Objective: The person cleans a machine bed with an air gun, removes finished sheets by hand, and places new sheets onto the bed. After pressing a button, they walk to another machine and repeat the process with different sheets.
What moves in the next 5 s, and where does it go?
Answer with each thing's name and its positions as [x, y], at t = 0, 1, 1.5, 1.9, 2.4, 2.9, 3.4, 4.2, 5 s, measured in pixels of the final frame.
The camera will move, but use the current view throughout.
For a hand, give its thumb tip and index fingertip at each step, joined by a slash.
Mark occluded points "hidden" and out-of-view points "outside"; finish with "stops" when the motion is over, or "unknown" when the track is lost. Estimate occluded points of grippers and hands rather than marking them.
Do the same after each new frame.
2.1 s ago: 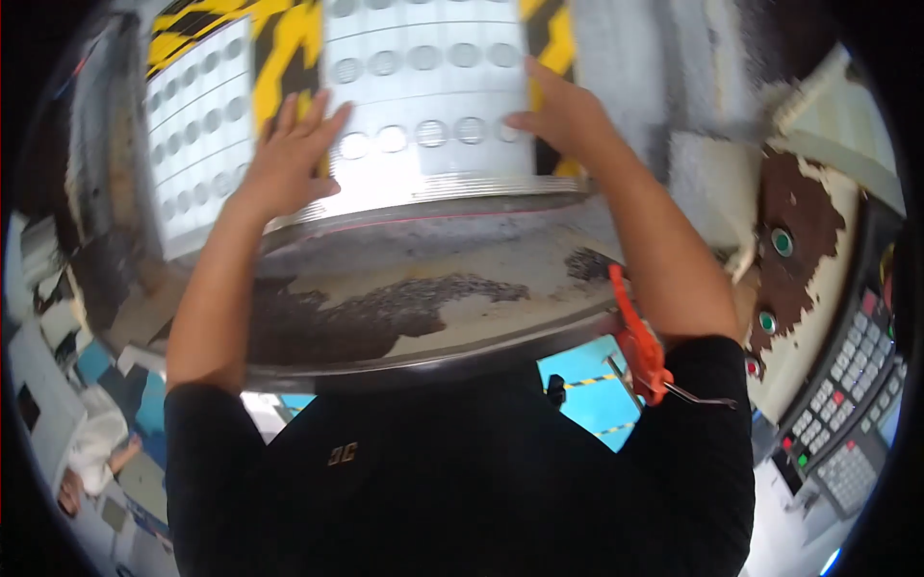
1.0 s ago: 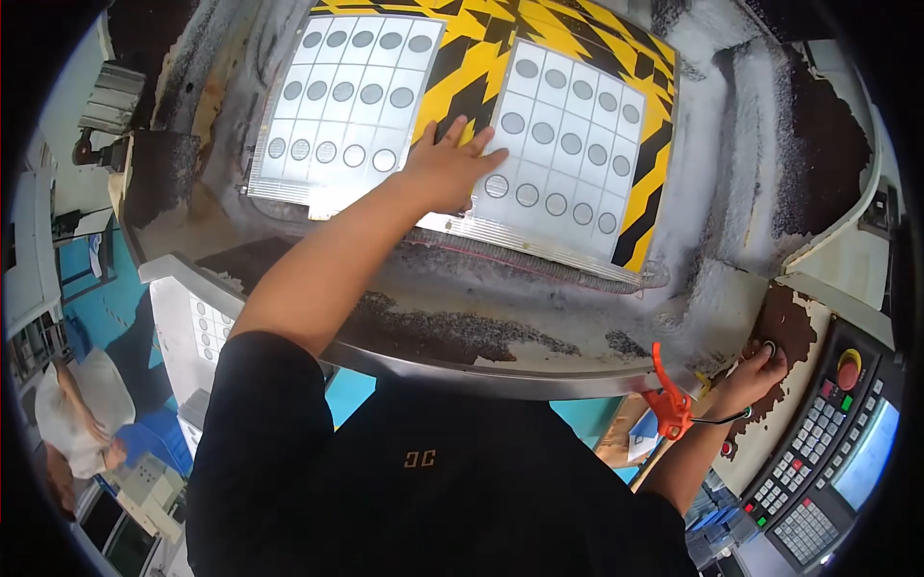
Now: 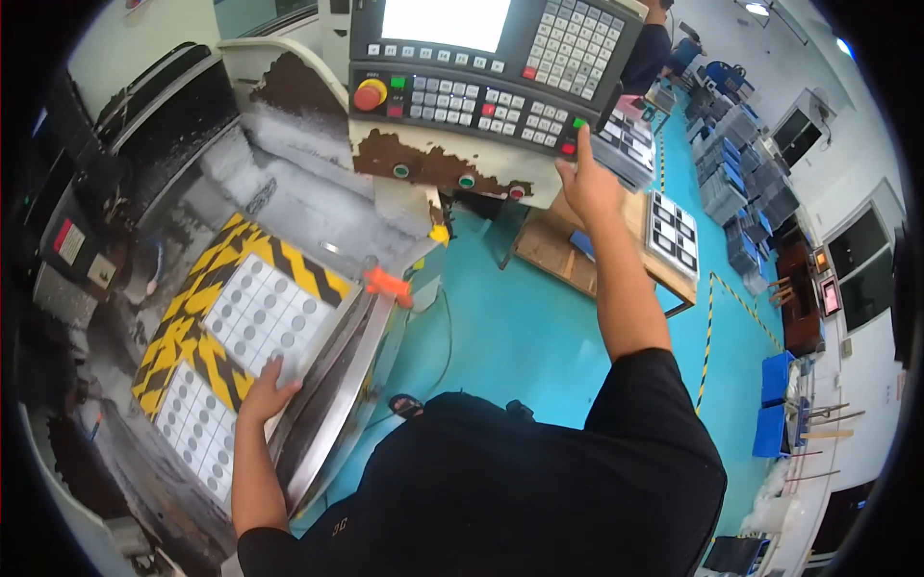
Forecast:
left hand: [298, 383]/[279, 357] [384, 503]/[378, 505] [597, 386]/[584, 376] [598, 357]/[582, 356] [686, 285]/[680, 285] [701, 285]/[693, 288] [713, 220]/[707, 220] [708, 200]/[703, 203] [705, 157]/[699, 160]
right hand: [567, 155]/[590, 130] [572, 439]/[577, 443] [631, 475]/[628, 481] [665, 444]/[666, 451] [705, 392]/[703, 400] [743, 351]/[741, 355] [749, 293]/[746, 297] [746, 223]/[746, 225] [730, 188]/[729, 192]

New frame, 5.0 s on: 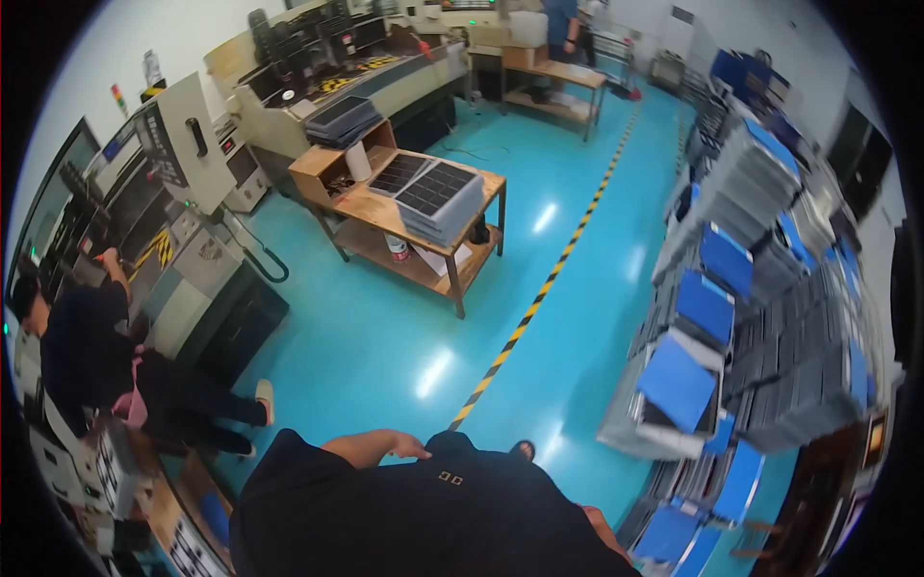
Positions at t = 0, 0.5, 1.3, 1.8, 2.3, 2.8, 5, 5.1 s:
orange air gun: [423, 46] [423, 46] [423, 46] [423, 46] [423, 46] [423, 46] [402, 47] [404, 46]
left hand: [431, 453]/[424, 450] [485, 357]/[478, 367] [528, 215]/[521, 223] [516, 171]/[512, 183] [483, 139]/[484, 148] [446, 125]/[447, 131] [354, 25]/[350, 25] [346, 31]/[342, 31]
right hand: [576, 502]/[572, 507] [617, 372]/[616, 380] [634, 247]/[636, 250] [596, 173]/[599, 178] [542, 127]/[544, 130] [462, 93]/[461, 92] [404, 52]/[407, 57] [405, 51]/[408, 56]

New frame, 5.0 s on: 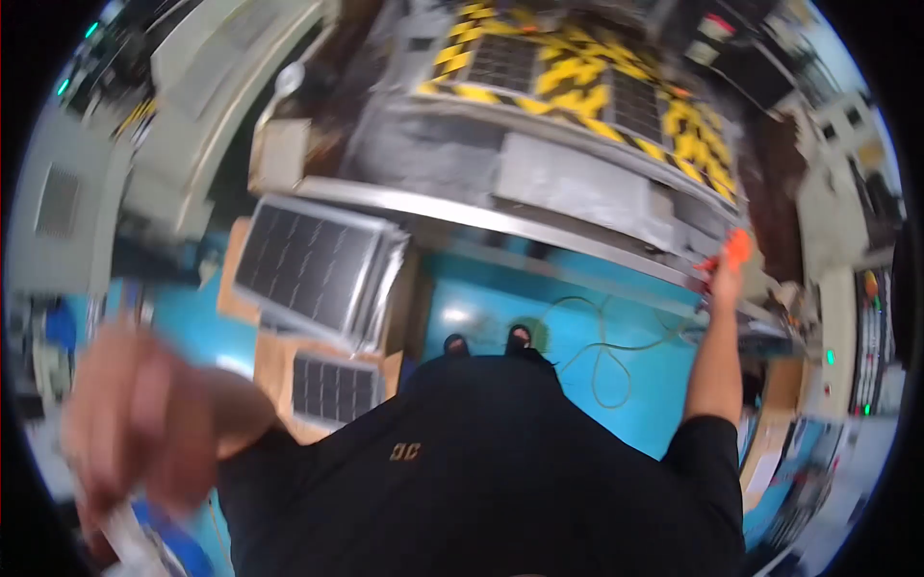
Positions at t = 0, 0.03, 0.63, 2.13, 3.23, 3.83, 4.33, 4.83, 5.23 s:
orange air gun: [736, 250] [741, 254] [737, 248] [619, 145] [655, 194] [682, 232] [604, 243] [540, 169] [571, 153]
left hand: [153, 457]/[133, 419] [154, 368]/[149, 321] [356, 305]/[337, 271] [306, 239]/[288, 216] [296, 249]/[279, 224] [292, 251]/[277, 225] [300, 249]/[284, 221] [303, 249]/[286, 222] unknown
right hand: [725, 250]/[714, 259] [729, 252]/[717, 261] [726, 247]/[719, 253] [640, 181]/[650, 156] [653, 208]/[668, 211] [679, 239]/[698, 241] [609, 254]/[629, 240] [533, 178]/[557, 176] [562, 161]/[571, 173]

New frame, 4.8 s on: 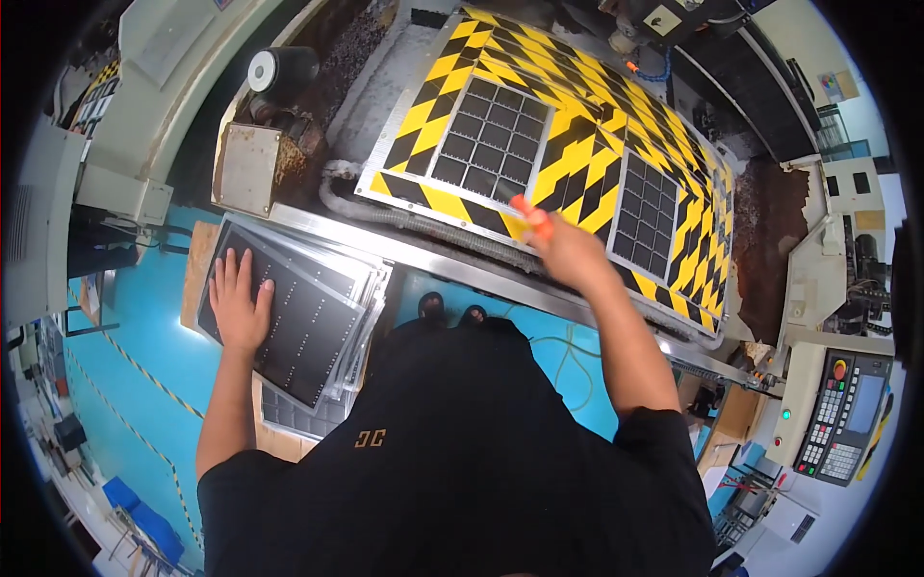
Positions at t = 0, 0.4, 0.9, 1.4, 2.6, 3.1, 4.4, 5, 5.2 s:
orange air gun: [534, 219] [570, 204] [503, 162] [649, 262] [720, 364] [720, 364] [712, 370] [512, 474] [531, 470]
black sheet with cut grid: [491, 140] [491, 140] [491, 140] [491, 140] [484, 139] [588, 155] hidden hidden hidden
black sheet with cut grid: [645, 216] [645, 216] [645, 216] [645, 216] [643, 214] [621, 174] [311, 411] stops
right hand: [527, 234]/[550, 229] [560, 216]/[566, 225] [498, 180]/[521, 181] [642, 276]/[657, 280] [666, 248]/[664, 260] [673, 234]/[667, 219] [678, 341]/[682, 338] [540, 419]/[563, 417] [561, 409]/[580, 403]

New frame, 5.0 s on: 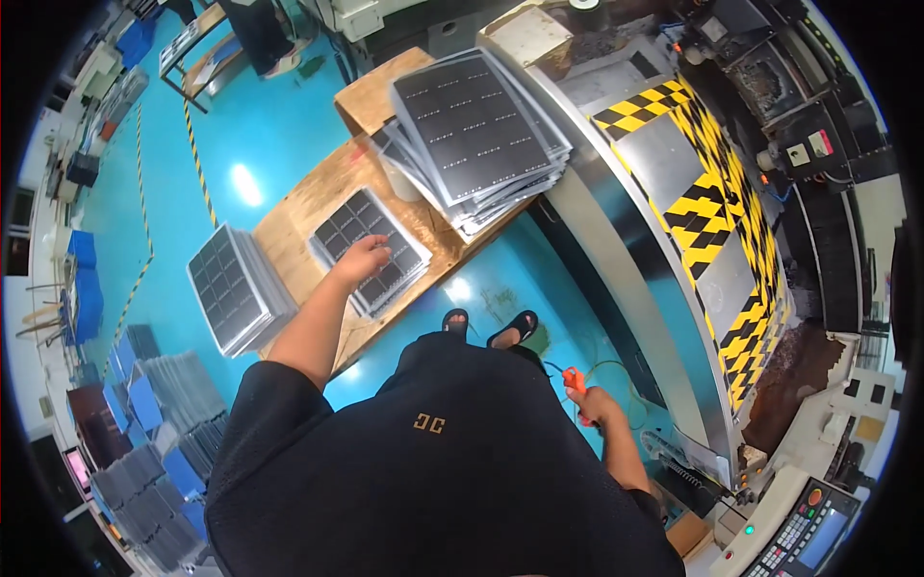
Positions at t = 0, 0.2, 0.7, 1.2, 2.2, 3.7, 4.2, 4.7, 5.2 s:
orange air gun: [576, 385] [616, 371] [726, 279] [766, 179] [771, 203] [782, 187] [796, 270] [792, 275] [800, 259]
left hand: [387, 250]/[386, 241] [397, 217]/[399, 209] [464, 134]/[474, 126] [472, 114]/[469, 85] unknown
right hand: [574, 392]/[589, 406] [605, 386]/[618, 393] [618, 374]/[623, 356] [686, 242]/[694, 253] [699, 266]/[707, 277] [685, 263]/[697, 269] [713, 344]/[723, 351] [716, 335]/[724, 345] [731, 312]/[736, 327]

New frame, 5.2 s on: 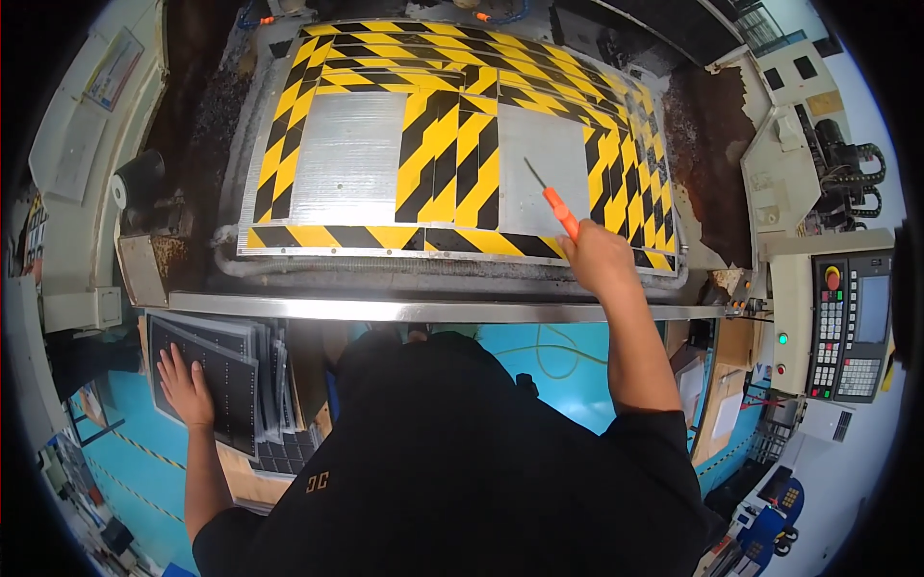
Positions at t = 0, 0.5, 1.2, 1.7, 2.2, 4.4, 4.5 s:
orange air gun: [562, 213] [579, 294] [614, 205] [476, 199] [705, 313] [684, 311] [684, 311]
black sheet with rows of white dots: [206, 382] [206, 382] [206, 382] [206, 382] [203, 372] [539, 166] [539, 169]
right hand: [564, 241]/[586, 243] [584, 322]/[605, 318] [597, 218]/[608, 234] [488, 222]/[510, 220] [661, 318]/[664, 310] [584, 180]/[584, 181] [580, 181]/[583, 181]

